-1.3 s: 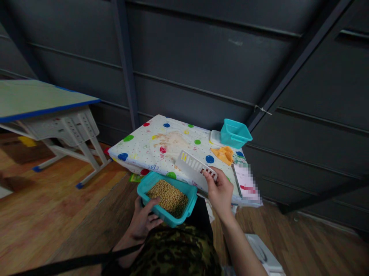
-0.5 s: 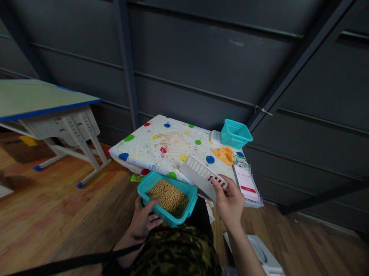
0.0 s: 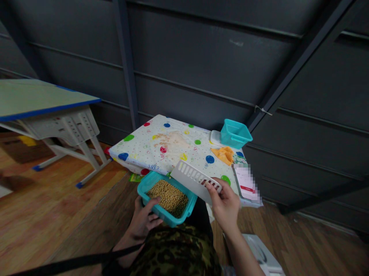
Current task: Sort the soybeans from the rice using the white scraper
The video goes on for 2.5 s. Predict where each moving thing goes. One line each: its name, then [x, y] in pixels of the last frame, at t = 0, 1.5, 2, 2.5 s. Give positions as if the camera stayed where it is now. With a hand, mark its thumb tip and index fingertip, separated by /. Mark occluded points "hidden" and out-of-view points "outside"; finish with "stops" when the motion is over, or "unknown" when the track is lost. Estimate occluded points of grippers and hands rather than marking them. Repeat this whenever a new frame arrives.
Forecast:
white slotted scraper: [195, 181] [190, 179] [194, 169] [196, 154]
right hand: [209, 182]/[208, 181] [202, 179]/[201, 178] [206, 163]/[207, 164] [204, 147]/[208, 149]

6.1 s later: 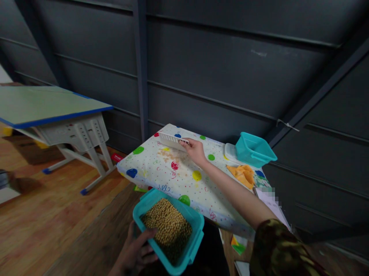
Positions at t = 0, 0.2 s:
white slotted scraper: [174, 143] [171, 150]
right hand: [179, 141]/[178, 143] [177, 148]/[175, 150]

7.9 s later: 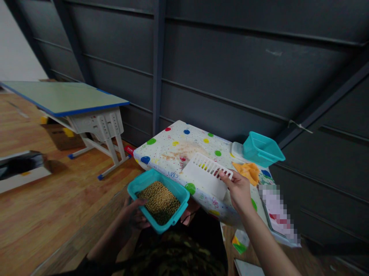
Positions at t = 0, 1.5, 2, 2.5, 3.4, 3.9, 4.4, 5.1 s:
white slotted scraper: [208, 175] [204, 170] [217, 159] [179, 152] [177, 154] [184, 160] [183, 164] [179, 157]
right hand: [218, 171]/[218, 174] [214, 165]/[215, 169] [225, 156]/[226, 159] [185, 150]/[184, 152] [185, 152]/[184, 155] [193, 160]/[191, 161] [192, 163]/[191, 166] [186, 153]/[185, 154]

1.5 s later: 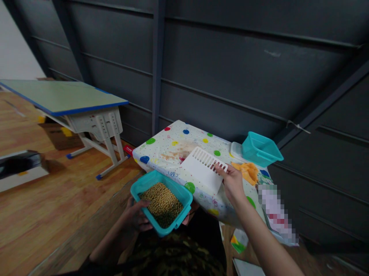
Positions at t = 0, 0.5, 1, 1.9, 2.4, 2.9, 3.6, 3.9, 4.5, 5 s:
white slotted scraper: [204, 169] [217, 158] [179, 152] [177, 154] [184, 160] [183, 163] [179, 157] [176, 156] [176, 157] [179, 149]
right hand: [214, 164]/[215, 169] [225, 156]/[225, 159] [185, 150]/[184, 151] [185, 152]/[184, 154] [193, 160]/[191, 161] [192, 163]/[191, 165] [186, 153]/[185, 154] [183, 153]/[183, 155] [184, 154]/[183, 157] [186, 147]/[186, 149]

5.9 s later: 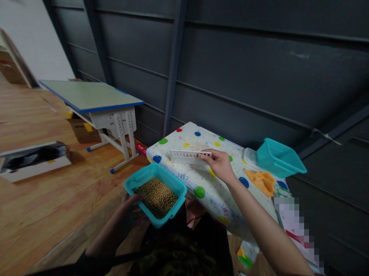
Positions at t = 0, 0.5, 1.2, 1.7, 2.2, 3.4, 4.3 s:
right hand: [198, 154]/[197, 156] [202, 157]/[201, 159] [202, 157]/[201, 158] [204, 154]/[203, 155] [199, 155]/[198, 157] [203, 159]/[202, 162] [202, 157]/[201, 160]

